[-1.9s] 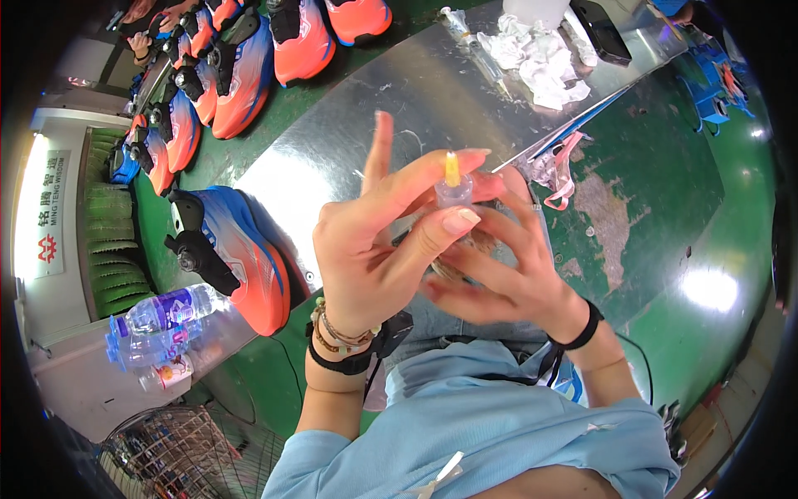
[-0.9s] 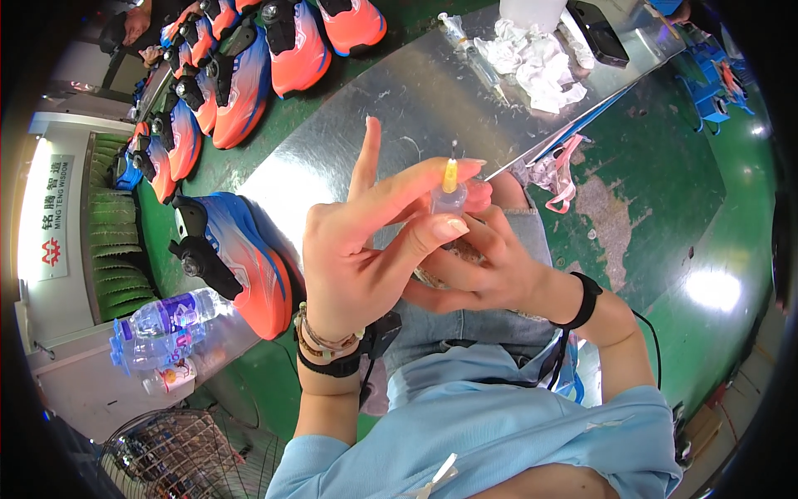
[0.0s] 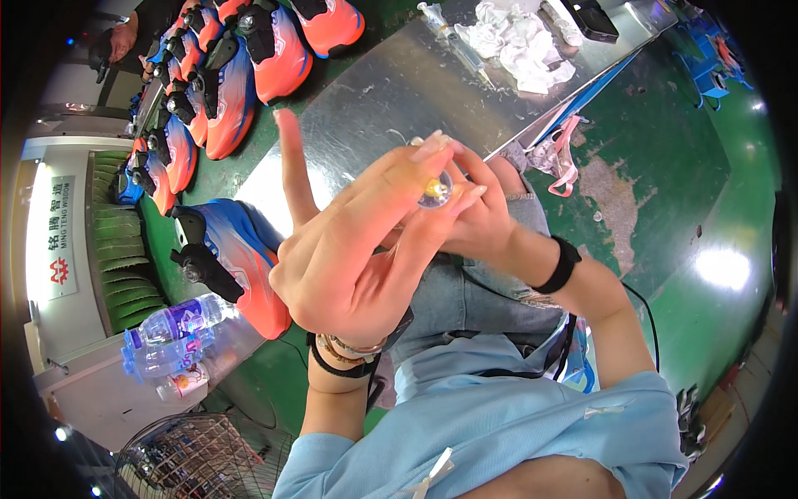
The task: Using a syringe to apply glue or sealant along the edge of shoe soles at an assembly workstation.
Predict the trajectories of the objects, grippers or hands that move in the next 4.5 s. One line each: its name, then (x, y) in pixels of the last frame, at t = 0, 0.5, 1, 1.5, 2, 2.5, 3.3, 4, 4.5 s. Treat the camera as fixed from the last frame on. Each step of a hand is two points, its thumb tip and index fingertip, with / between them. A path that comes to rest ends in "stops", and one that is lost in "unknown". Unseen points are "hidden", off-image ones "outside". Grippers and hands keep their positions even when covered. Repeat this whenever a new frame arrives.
glue syringe with sponge grip: (434, 200) (398, 160) (391, 136) (388, 141) (392, 143) (400, 139) (545, 78) (554, 66) (435, 181)
orange and blue sneaker: (232, 262) (232, 262) (232, 262) (232, 262) (232, 262) (232, 262) (232, 262) (305, 315) (335, 284)
left hand: (428, 187)/(414, 160) (401, 143)/(383, 105) (398, 119)/(372, 97) (394, 130)/(367, 107) (405, 133)/(371, 106) (404, 129)/(379, 99) (257, 348)/(277, 332) (363, 389)/(377, 336) (427, 358)/(437, 314)
right hand: (396, 206)/(382, 184) (372, 195)/(359, 200) (381, 193)/(364, 195) (387, 196)/(368, 211) (400, 207)/(372, 215) (410, 211)/(383, 216) (531, 107)/(541, 54) (578, 62)/(561, 35) (605, 298)/(446, 133)

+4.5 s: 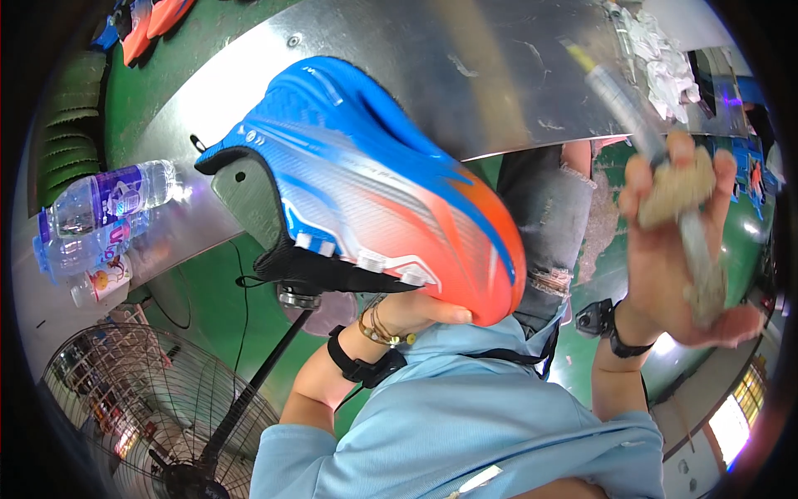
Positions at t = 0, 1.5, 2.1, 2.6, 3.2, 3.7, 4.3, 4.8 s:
glue syringe with sponge grip: (655, 156) (581, 297) (624, 327) (650, 308) (597, 265) (693, 210) (646, 64) (625, 60)
orange and blue sneaker: (368, 193) (370, 195) (431, 184) (481, 133) (519, 74) (350, 106) (102, 93) (91, 136)
left hand: (458, 326)/(479, 273) (465, 329)/(476, 262) (472, 257)/(506, 203) (484, 138)/(533, 116) (518, 57)/(551, 80) (422, 166)/(433, 140) (94, 85)/(108, 75) (119, 73)/(82, 88)
right hand: (753, 350)/(723, 148) (691, 428)/(634, 418) (687, 451)/(643, 448) (661, 483)/(629, 453) (598, 450)/(571, 382) (674, 348)/(651, 288) (657, 142)/(623, 120) (633, 126)/(613, 108)

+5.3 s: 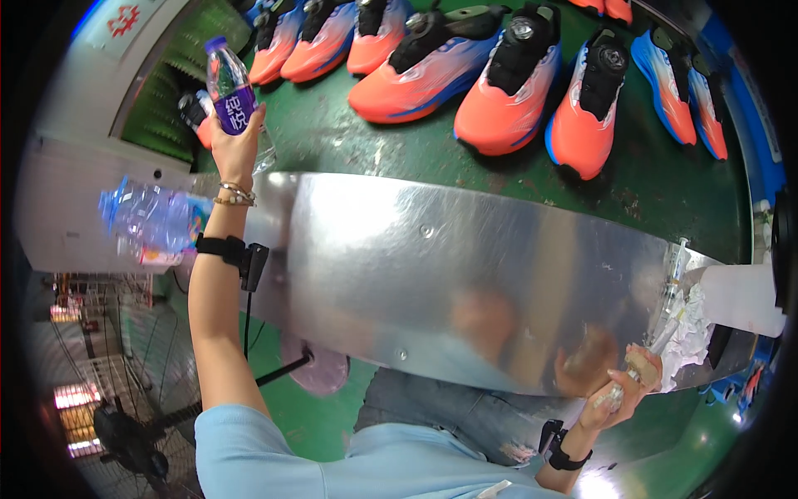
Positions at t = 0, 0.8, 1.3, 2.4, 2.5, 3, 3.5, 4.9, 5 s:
glue syringe with sponge grip: (648, 353) (644, 356) (646, 349) (655, 357) (652, 355) (653, 344) (633, 360) (641, 369) (643, 367)
water bottle with purple label: (237, 106) (160, 260) (156, 270) stops
orange and blue sneaker: (274, 44) (274, 44) (274, 44) (259, 63) (244, 49) (642, 78) (647, 90) (655, 109) (655, 109)
orange and blue sneaker: (509, 87) (509, 87) (509, 87) (509, 87) (509, 87) (509, 87) (509, 87) (572, 88) (573, 83)
left hand: (261, 108)/(233, 105) (179, 245)/(152, 271) (233, 213)/(196, 196) (264, 69)/(229, 71) (247, 56)/(211, 61) (667, 105)/(610, 58) (663, 96)/(641, 55) (585, 109)/(544, 39) (590, 103)/(549, 34)
right hand: (610, 395)/(615, 372) (613, 381)/(619, 355) (622, 372)/(625, 351) (612, 380)/(625, 364) (604, 379)/(621, 366) (601, 377)/(623, 367) (585, 402)/(602, 386) (584, 396)/(603, 379) (584, 394)/(603, 378)

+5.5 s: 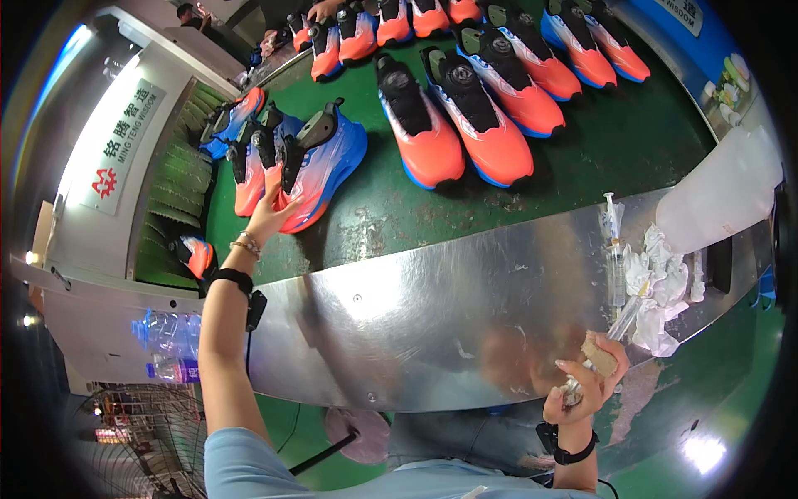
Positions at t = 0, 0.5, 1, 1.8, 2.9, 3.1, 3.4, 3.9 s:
glue syringe with sponge grip: (607, 343) (610, 341) (616, 352) (679, 332) (574, 474) outside outside (487, 484)
orange and blue sneaker: (247, 175) (247, 175) (241, 185) (284, 317) (297, 420) (286, 451) (300, 448) (298, 429)
orange and blue sneaker: (318, 168) (366, 153) (351, 161) (351, 161) (351, 161) (351, 161) (351, 161) hidden
left hand: (300, 200)/(283, 176) (355, 168)/(334, 147) (249, 170)/(244, 168) (270, 352)/(258, 317) (231, 411)/(234, 296) (300, 462)/(262, 324) (327, 488)/(280, 343) (287, 463)/(256, 285)
right hand: (556, 384)/(565, 365) (567, 378)/(577, 357) (554, 394)/(574, 373) (658, 348)/(658, 333) unknown

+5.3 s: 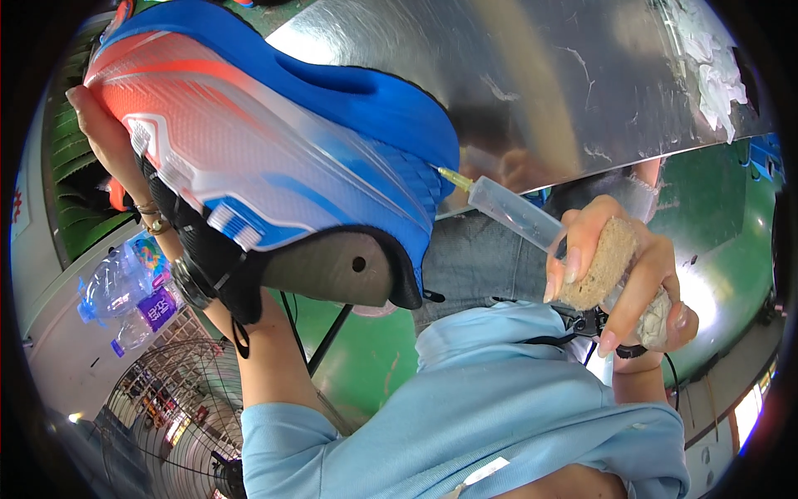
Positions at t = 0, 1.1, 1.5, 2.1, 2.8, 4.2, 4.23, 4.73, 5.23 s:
glue syringe with sponge grip: (555, 240) (479, 248) (526, 318) (643, 367) (634, 330) (741, 115) (743, 122) (746, 128) (738, 116)
orange and blue sneaker: (274, 156) (339, 225) (346, 231) (395, 201) (378, 129) (95, 147) stops
orange and blue sneaker: (125, 2) (125, 2) (125, 2) (125, 2) (125, 2) (125, 2) (125, 2) (124, 31) (262, 283)
left hand: (81, 145)/(134, 119) (368, 344)/(365, 290) (395, 346)/(402, 267) (459, 278)/(486, 160) (448, 144)/(500, 70) (118, 130)/(140, 115) (130, 102)/(160, 87) (138, 53)/(148, 45) (276, 353)/(285, 319)
right hand: (712, 336)/(597, 366) (629, 278)/(532, 291) (689, 356)/(581, 395) outside/(615, 487) outside/(586, 471) (755, 167)/(729, 140) (757, 172)/(732, 145) (756, 183)/(723, 154) (751, 159)/(717, 141)

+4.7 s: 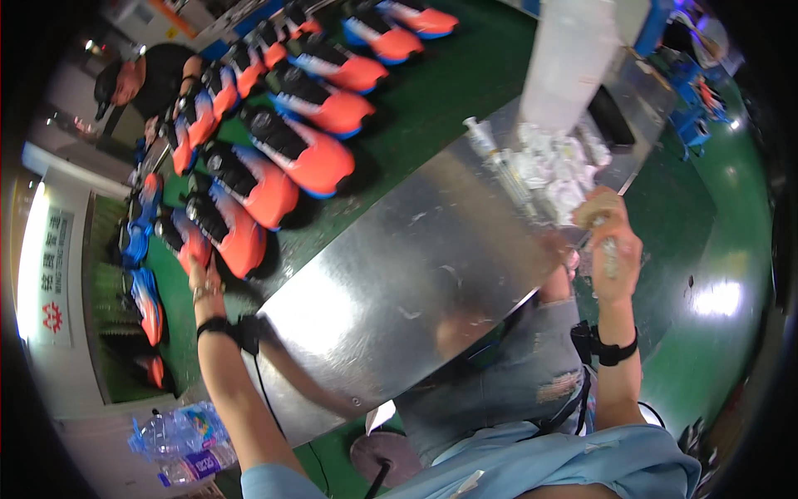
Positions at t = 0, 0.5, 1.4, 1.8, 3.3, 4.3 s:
glue syringe with sponge grip: (598, 207) (585, 209) (497, 449) (494, 432) (452, 390) (423, 399)
orange and blue sneaker: (186, 240) (306, 416) outside (273, 495) (310, 373) (353, 401)
left hand: (185, 246)/(190, 240) (314, 481)/(320, 461) (356, 485)/(262, 392) (337, 484)/(246, 356) (190, 320)/(179, 291) (370, 470)/(374, 446)
right hand: (618, 242)/(591, 243) (605, 231)/(580, 240) outside (605, 493)/(555, 492) (532, 393)/(497, 432) (467, 401)/(454, 422)

